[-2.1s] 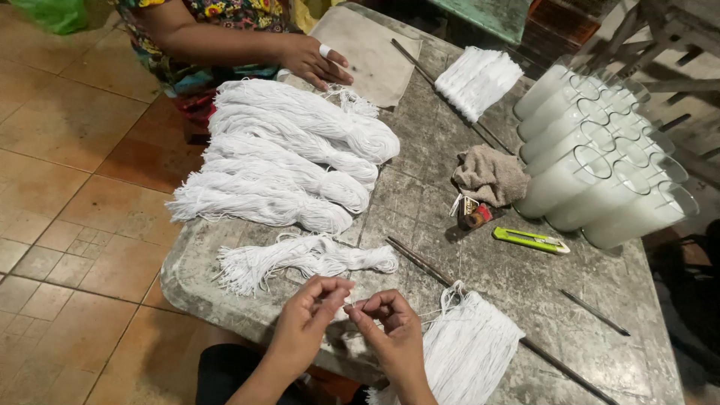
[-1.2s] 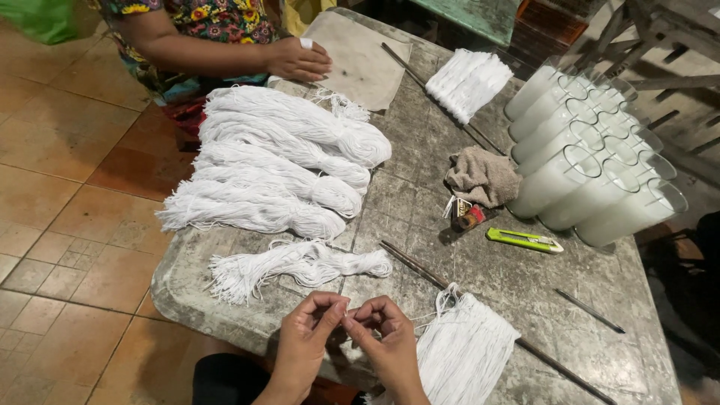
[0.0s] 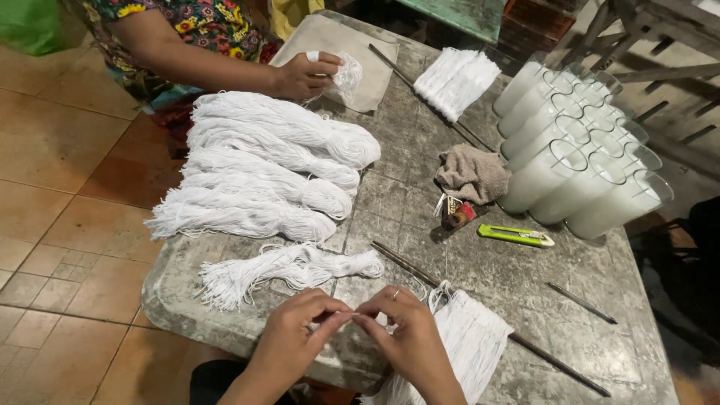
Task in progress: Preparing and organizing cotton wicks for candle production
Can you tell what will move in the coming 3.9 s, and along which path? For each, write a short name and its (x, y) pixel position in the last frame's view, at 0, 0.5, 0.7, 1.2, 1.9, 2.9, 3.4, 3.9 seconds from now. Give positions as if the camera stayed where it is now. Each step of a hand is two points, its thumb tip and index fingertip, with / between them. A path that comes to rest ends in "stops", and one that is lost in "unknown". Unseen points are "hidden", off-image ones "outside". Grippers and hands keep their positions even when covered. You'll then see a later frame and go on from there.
looped white cotton wick strands: (353, 314) (352, 304) (352, 302) (365, 329) (387, 310) (385, 312) (387, 311) (382, 316)
left hand: (348, 318)/(349, 313) (353, 318)/(353, 289) (344, 310)/(345, 312) (369, 316)/(368, 312) (394, 330)/(385, 312) (377, 314)/(372, 313) (383, 321)/(384, 307) (378, 310)/(376, 316)
right hand: (357, 319)/(356, 314) (359, 307)/(362, 307) (360, 301)/(365, 302) (383, 333)/(387, 331) (390, 311)/(387, 304) (391, 313)/(392, 313) (390, 310)/(386, 316) (386, 309)/(389, 319)

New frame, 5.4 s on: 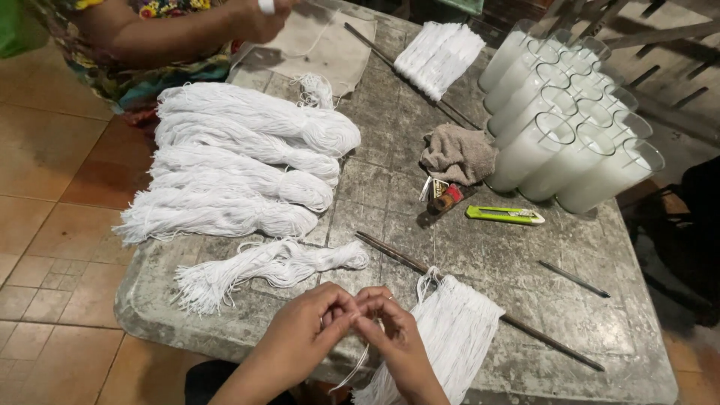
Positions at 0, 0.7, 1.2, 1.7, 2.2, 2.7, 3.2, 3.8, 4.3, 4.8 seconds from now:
looped white cotton wick strands: (362, 343) (385, 306) (387, 315) (363, 264) (373, 274) (384, 285) (337, 305) (344, 305) (336, 311) (340, 302)
left hand: (358, 318)/(351, 322) (375, 323)/(371, 312) (346, 335)/(341, 339) (327, 277)/(332, 270) (321, 257)/(335, 246) (315, 293)/(332, 283) (322, 301)/(334, 301) (351, 318)/(331, 309) (317, 303)/(313, 300) (331, 302)/(332, 300)
right hand: (357, 320)/(353, 317) (412, 294)/(373, 272) (444, 275)/(428, 264) (347, 264)/(350, 265) (383, 333)/(396, 340) (452, 273)/(451, 283) (334, 315)/(334, 318) (353, 298)/(351, 302) (336, 332)/(356, 319) (341, 306)/(340, 307)

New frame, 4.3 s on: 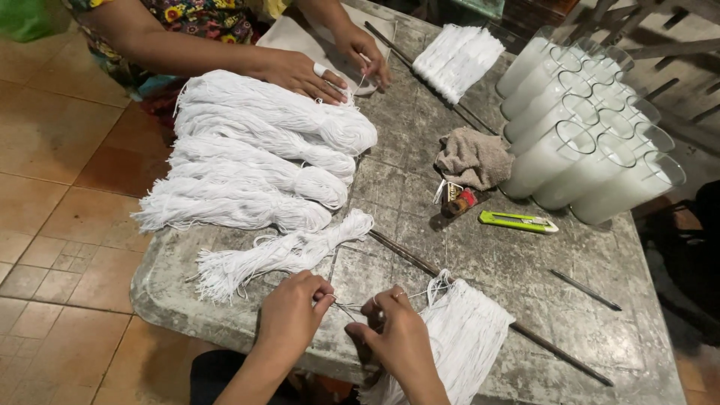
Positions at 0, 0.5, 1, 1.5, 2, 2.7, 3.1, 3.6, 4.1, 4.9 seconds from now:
looped white cotton wick strands: (350, 308) (356, 299) (366, 301) (363, 309) (363, 313) (379, 278) (362, 296) (361, 313) (374, 307) (378, 302)
left hand: (331, 299)/(328, 295) (347, 299)/(348, 297) (362, 314)/(356, 332) (366, 315)/(365, 306) (360, 306)/(358, 311) (301, 281)/(306, 280) (354, 305)/(351, 298) (370, 316)/(364, 316) (369, 312)/(374, 310) (369, 299)/(376, 296)
right hand: (349, 329)/(370, 317) (357, 302)/(355, 304) (362, 305)/(353, 300) (351, 319)/(349, 319) (344, 324)/(342, 326) (446, 279)/(445, 286) (357, 302)/(352, 291) (359, 320)/(355, 313) (387, 305)/(388, 300) (382, 305)/(381, 305)

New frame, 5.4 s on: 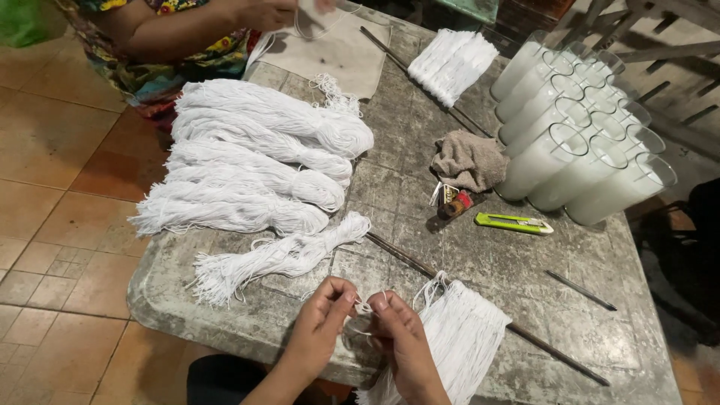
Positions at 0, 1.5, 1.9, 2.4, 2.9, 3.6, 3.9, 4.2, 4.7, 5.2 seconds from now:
looped white cotton wick strands: (363, 308) (371, 306) (364, 306) (369, 304) (385, 297) (386, 254) (405, 258) (387, 264) (390, 270) (376, 279)
left hand: (352, 295)/(358, 302) (362, 319)/(354, 323) (356, 305)/(355, 296) (350, 292)/(362, 275) (373, 311)/(368, 313) (339, 259)/(332, 224) (333, 275)/(331, 262) (335, 275)/(335, 262) (336, 273)/(337, 260) (330, 248)/(336, 235)
right hand: (375, 300)/(374, 312) (383, 305)/(358, 301) (360, 318)/(360, 324) (393, 303)/(361, 287) (429, 285)/(387, 256) (370, 258)/(367, 254) (388, 260)/(386, 257) (364, 267)/(368, 273) (375, 275)/(375, 282) (412, 370)/(428, 360)

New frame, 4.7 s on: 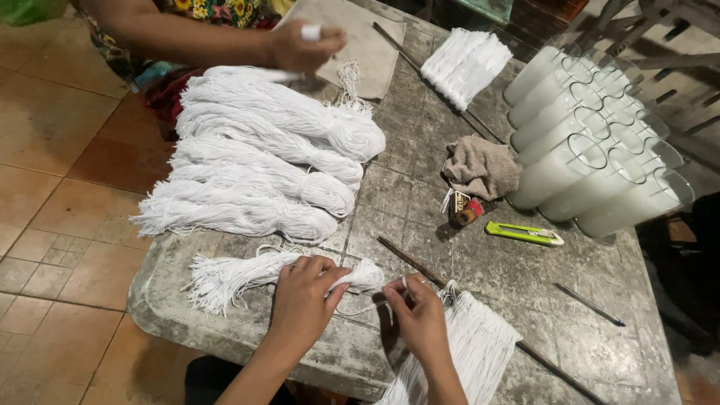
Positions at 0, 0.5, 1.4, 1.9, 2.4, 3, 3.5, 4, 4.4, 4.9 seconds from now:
looped white cotton wick strands: (402, 285) (387, 293) (359, 309) (331, 295) (354, 306) (388, 285) (434, 308) (374, 309) (399, 330) (379, 307)
left hand: (346, 285)/(347, 272) (340, 258)/(347, 245) (280, 294)/(296, 283) (276, 304)/(289, 294) (337, 305)/(341, 300) (311, 300)/(315, 301) (332, 289)/(328, 287) (361, 315)/(362, 309) (338, 301)/(339, 302) (357, 318)/(356, 310)
right hand: (386, 289)/(386, 296) (423, 390)/(439, 381) (377, 310)/(380, 300) (320, 307)/(323, 309) (336, 317)/(336, 304) (450, 276)/(450, 272) (528, 300)/(519, 289) (374, 317)/(372, 307) (472, 286)/(459, 300) (361, 313)/(358, 305)

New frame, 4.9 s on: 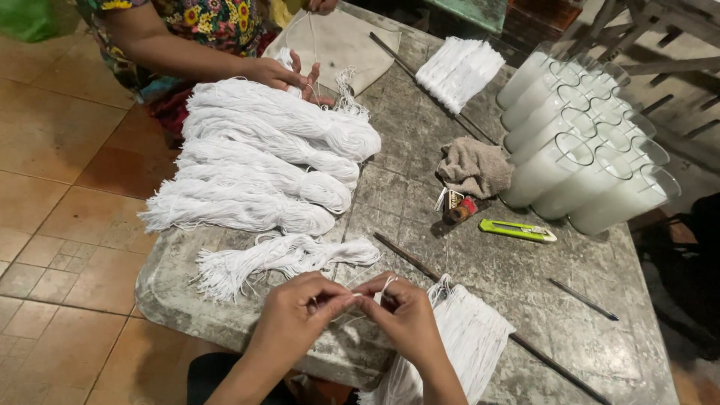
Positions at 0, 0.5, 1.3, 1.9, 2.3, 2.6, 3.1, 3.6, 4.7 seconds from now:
looped white cotton wick strands: (371, 295) (371, 319) (387, 305) (378, 306) (374, 311) (371, 310) (375, 323) (375, 316) (397, 320)
left hand: (350, 304)/(350, 298) (366, 314)/(370, 318) (388, 336)/(379, 324) (379, 308)/(374, 300) (359, 291)/(359, 299) (353, 288)/(357, 297) (366, 306)/(360, 315) (370, 302)/(374, 291) (366, 346)/(352, 349)
right hand: (354, 301)/(352, 294) (365, 322)/(363, 316) (382, 296)/(384, 297) (376, 309)/(382, 305) (378, 301)/(381, 309) (374, 307)/(375, 311) (371, 312)/(363, 308) (405, 297)/(369, 288) (441, 277)/(428, 283)

